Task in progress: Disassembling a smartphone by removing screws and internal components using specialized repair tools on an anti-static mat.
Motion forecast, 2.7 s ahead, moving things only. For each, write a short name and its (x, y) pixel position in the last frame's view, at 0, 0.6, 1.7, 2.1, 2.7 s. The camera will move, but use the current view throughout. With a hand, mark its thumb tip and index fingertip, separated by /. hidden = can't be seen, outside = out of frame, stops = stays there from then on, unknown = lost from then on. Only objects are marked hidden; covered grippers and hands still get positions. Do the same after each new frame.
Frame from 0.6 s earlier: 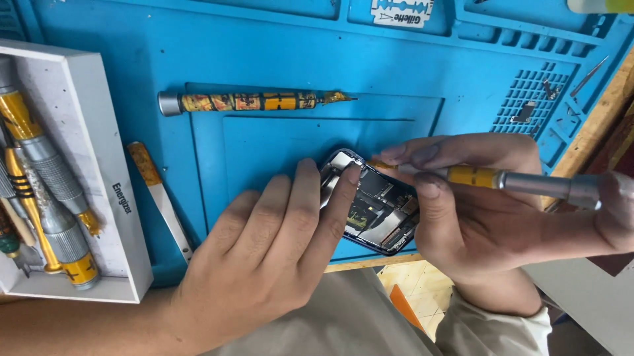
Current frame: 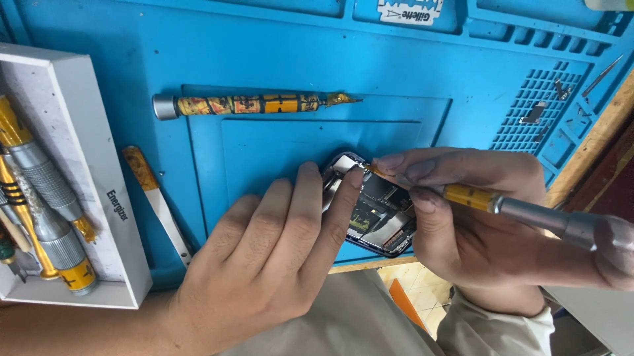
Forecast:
silver screwdriver with yellow band: (485, 201) (485, 196) hidden hidden (320, 310)
left hand: (335, 229)/(357, 175) (336, 225)/(353, 174) outside outside outside

